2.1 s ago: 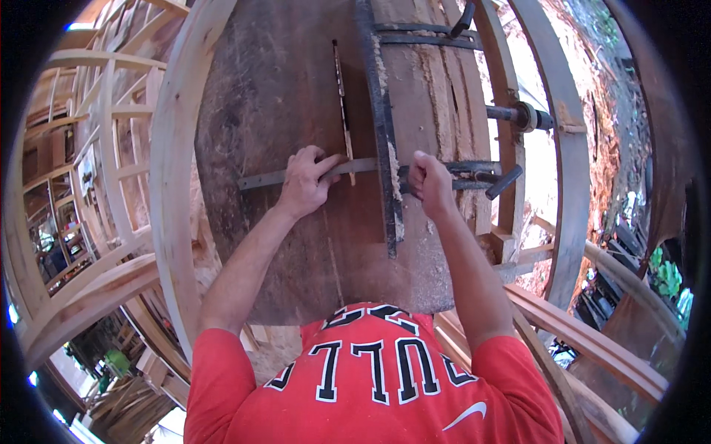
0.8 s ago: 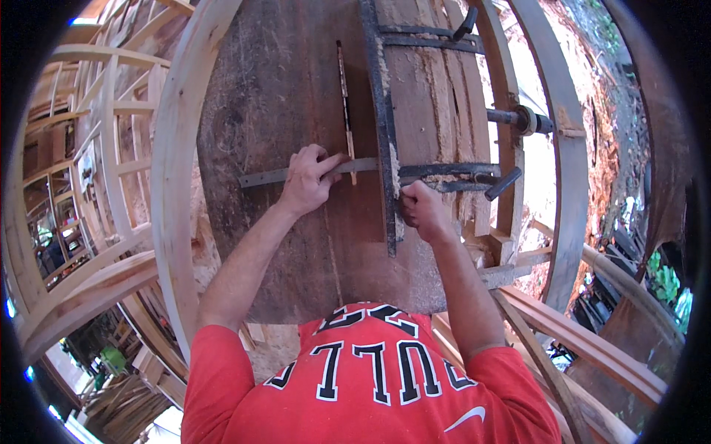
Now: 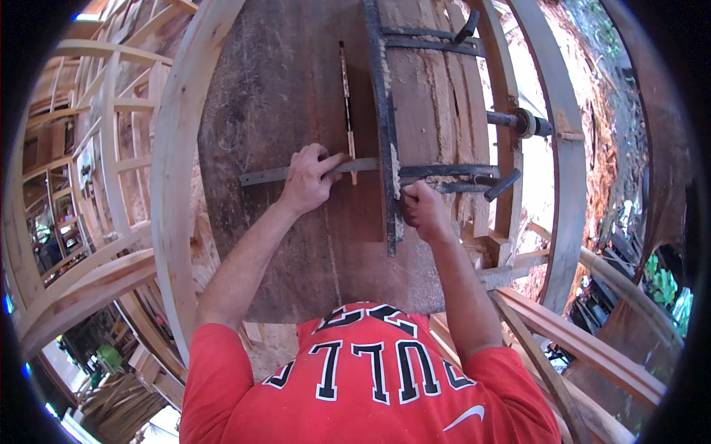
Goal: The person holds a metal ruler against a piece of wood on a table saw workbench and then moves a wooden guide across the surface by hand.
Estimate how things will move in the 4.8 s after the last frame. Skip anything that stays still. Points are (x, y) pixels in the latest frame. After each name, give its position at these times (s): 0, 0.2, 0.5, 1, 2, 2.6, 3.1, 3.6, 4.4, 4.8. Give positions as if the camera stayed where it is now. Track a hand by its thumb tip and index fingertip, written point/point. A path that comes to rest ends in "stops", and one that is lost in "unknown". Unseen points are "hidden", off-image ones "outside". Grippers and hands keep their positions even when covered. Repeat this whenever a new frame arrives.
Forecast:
right hand: (406, 187)/(416, 203) (398, 190)/(411, 206) (412, 188)/(416, 205) (508, 57)/(498, 81) (508, 177)/(511, 150) (496, 166)/(502, 156) (493, 172)/(492, 168) (451, 199)/(462, 202) (482, 188)/(478, 182) (401, 217)/(418, 226)

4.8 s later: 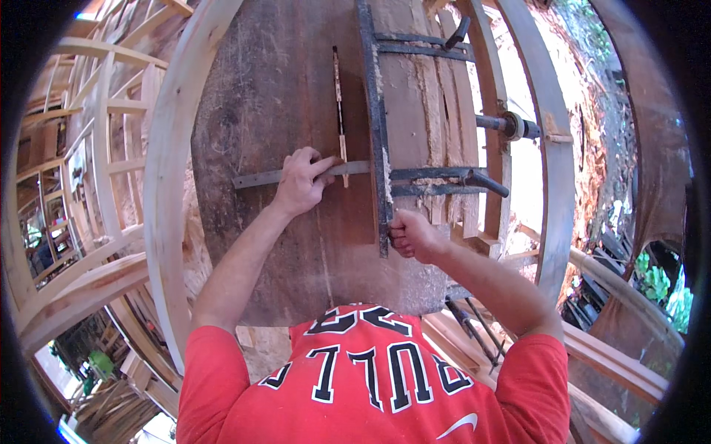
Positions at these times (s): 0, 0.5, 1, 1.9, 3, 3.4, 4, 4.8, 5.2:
metal ruler: (301, 173) (300, 173) (303, 172) (304, 171) (302, 171) (301, 169) (301, 172) (274, 132) (300, 107)
left hand: (329, 180)/(336, 160) (329, 180)/(334, 160) (331, 180)/(334, 160) (332, 177)/(339, 159) (330, 179)/(336, 161) (329, 178)/(335, 159) (329, 178)/(335, 161) (295, 129)/(286, 106) (331, 95)/(323, 73)
right hand: (392, 219)/(409, 228) (396, 221)/(412, 230) (407, 214)/(416, 228) (497, 170)/(503, 156) (472, 189)/(492, 175) (478, 167)/(495, 169) (340, 197)/(353, 157) (359, 107)/(363, 82) (359, 101)/(361, 77)

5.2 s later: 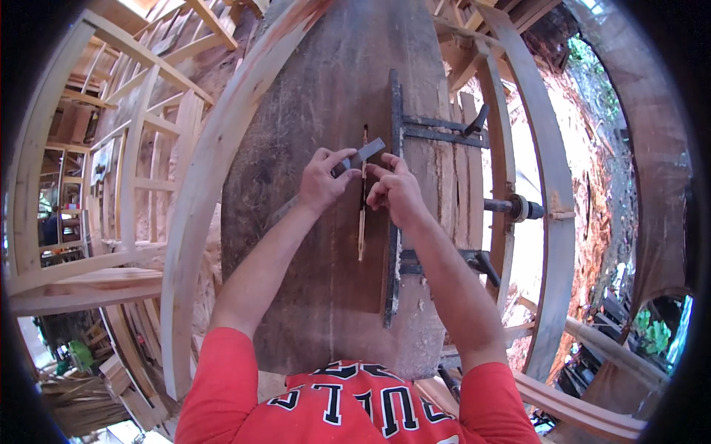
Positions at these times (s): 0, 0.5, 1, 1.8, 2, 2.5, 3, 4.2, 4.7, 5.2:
metal ruler: (328, 179) (334, 158) (327, 142) stops
left hand: (357, 172)/(352, 149) (362, 155)/(357, 136) (360, 144)/(356, 130) stops
right hand: (381, 183)/(385, 157) (371, 198)/(376, 169) (362, 195)/(365, 166) (363, 192)/(366, 164) (363, 193)/(366, 164) (363, 193)/(366, 164) (363, 192)/(366, 163) (359, 89)/(357, 84) (348, 98)/(351, 100) (340, 98)/(344, 99)

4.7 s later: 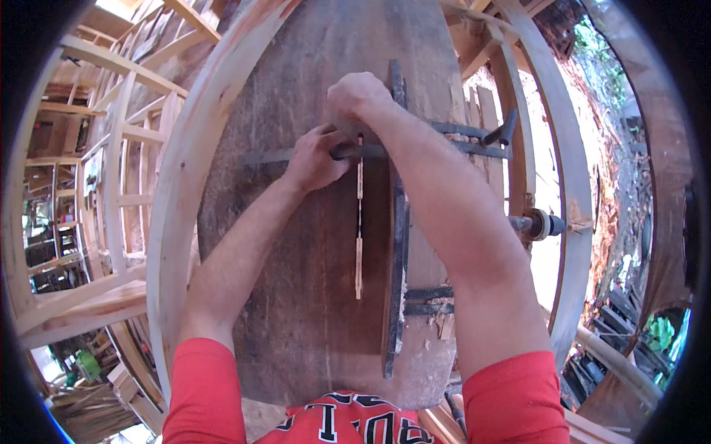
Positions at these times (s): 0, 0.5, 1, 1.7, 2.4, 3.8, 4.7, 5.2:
metal ruler: (314, 153) (312, 154) (312, 155) (317, 152) (316, 154) (318, 157) (318, 153) (314, 193)
black T-handle clamp screw: (508, 127) (508, 127) (507, 130) (507, 134) (505, 129) (500, 135) (492, 127) (487, 133)
left hand: (353, 158)/(349, 145) (353, 160)/(349, 146) (353, 159)/(346, 148) (355, 158)/(350, 144) (353, 158)/(349, 145) (357, 158)/(352, 147) (360, 162)/(354, 148) (343, 189)/(338, 185)
right hand: (338, 101)/(342, 101) (327, 101)/(334, 101) (401, 80)/(406, 79) (515, 117)/(509, 126) (505, 129)/(505, 127) (509, 119)/(512, 122) (480, 121)/(497, 130) (475, 120)/(486, 130)

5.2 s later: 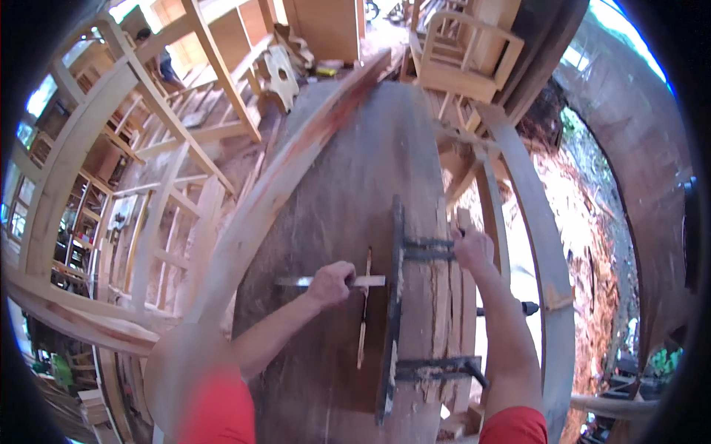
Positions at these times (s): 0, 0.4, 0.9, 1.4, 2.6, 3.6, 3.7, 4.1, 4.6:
metal ruler: (331, 281) (325, 315) (326, 326) (323, 336) stops
left hand: (353, 281)/(350, 277) (342, 312)/(344, 308) (345, 329)/(345, 319) (345, 346)/(350, 331) (345, 354)/(351, 338) stops
right hand: (456, 226)/(466, 234) (422, 233)/(438, 213) (362, 292)/(375, 280) (359, 297)/(371, 284) (357, 310)/(367, 293) stops

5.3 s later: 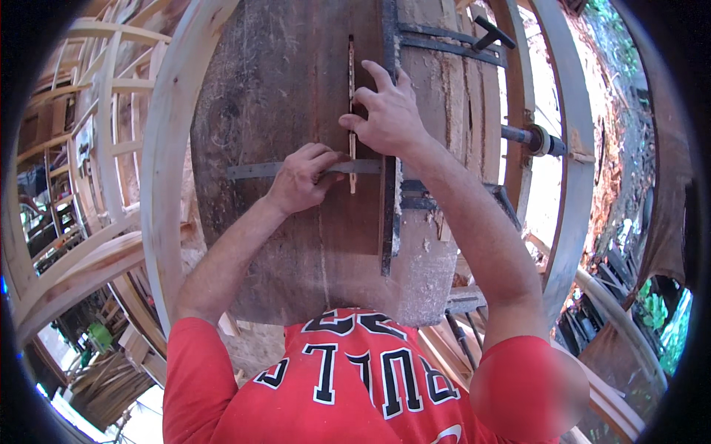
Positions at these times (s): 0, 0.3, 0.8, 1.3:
metal ruler: (303, 168) (303, 168) (303, 166) (288, 243)
left hand: (338, 176)/(340, 159) (339, 176)/(343, 158) (339, 174)/(342, 157) (314, 240)/(309, 220)

